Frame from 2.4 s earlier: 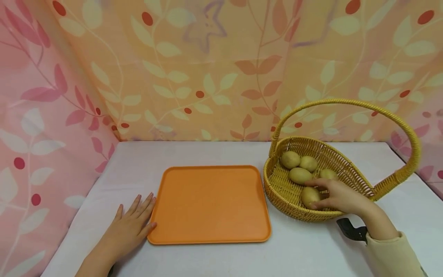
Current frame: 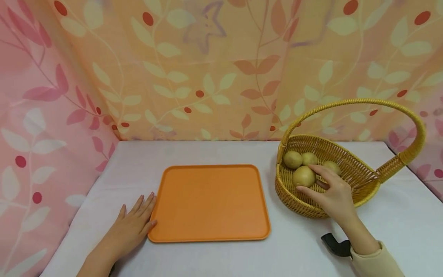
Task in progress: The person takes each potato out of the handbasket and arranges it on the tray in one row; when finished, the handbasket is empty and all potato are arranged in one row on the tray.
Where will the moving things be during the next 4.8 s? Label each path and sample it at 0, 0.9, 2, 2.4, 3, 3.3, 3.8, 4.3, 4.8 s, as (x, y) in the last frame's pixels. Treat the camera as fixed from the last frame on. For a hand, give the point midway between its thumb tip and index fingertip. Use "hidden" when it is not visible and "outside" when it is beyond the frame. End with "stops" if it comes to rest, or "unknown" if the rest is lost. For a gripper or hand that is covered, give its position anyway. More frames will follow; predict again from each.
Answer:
yellow potato: (303, 178) (265, 172) (222, 177) (208, 178) (183, 185) (171, 186) (166, 188) stops
right hand: (304, 179) (265, 173) (220, 178) (205, 178) (180, 183) (167, 185) (160, 186) (163, 184) (173, 181)

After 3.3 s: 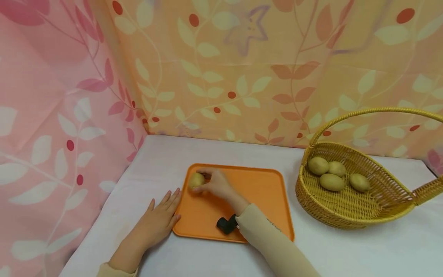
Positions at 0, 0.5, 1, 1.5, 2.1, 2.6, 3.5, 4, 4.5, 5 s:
right hand: (193, 181) (186, 182) (189, 180) (199, 177) (217, 174) (238, 171) (312, 166) (338, 154) (340, 153) (334, 167)

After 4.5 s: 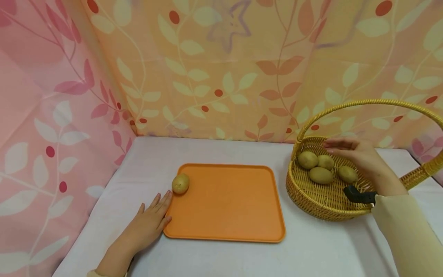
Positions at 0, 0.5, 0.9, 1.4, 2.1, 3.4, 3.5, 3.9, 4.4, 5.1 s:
yellow potato: (320, 175) (320, 175) (320, 175) (321, 180) (322, 183) (316, 164) (315, 164) (315, 164) (316, 164) (285, 169)
right hand: (327, 147) (323, 161) (323, 167) (322, 176) (323, 181) (318, 164) (318, 165) (317, 164) (317, 164) (287, 168)

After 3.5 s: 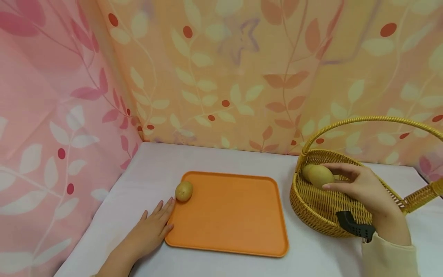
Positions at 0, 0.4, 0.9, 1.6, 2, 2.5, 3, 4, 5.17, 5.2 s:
yellow potato: (320, 176) (320, 176) (320, 176) (289, 180) (268, 187) (242, 190) (217, 188) (202, 197) (204, 192) (204, 192)
right hand: (323, 177) (322, 176) (322, 176) (291, 179) (268, 186) (240, 191) (216, 189) (201, 194) (205, 192) (205, 192)

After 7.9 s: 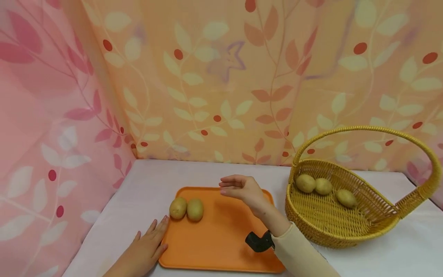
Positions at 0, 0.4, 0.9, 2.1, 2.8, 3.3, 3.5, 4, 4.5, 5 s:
yellow potato: (346, 199) (346, 199) (346, 199) (346, 199) (346, 199) (343, 203) (342, 204) (336, 198) (333, 189) (326, 186)
right hand: (221, 187) (248, 182) (278, 177) (342, 175) (340, 184) (339, 201) (339, 203) (336, 195) (333, 186) (326, 182)

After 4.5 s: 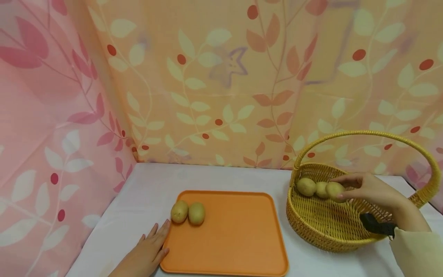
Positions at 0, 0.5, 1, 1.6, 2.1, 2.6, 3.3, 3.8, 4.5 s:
yellow potato: (336, 192) (329, 188) (323, 186) (303, 189) (286, 190) (267, 192) (240, 196) (225, 199) (217, 209)
right hand: (335, 188) (328, 185) (326, 186) (308, 190) (290, 191) (270, 193) (240, 196) (224, 199) (214, 208)

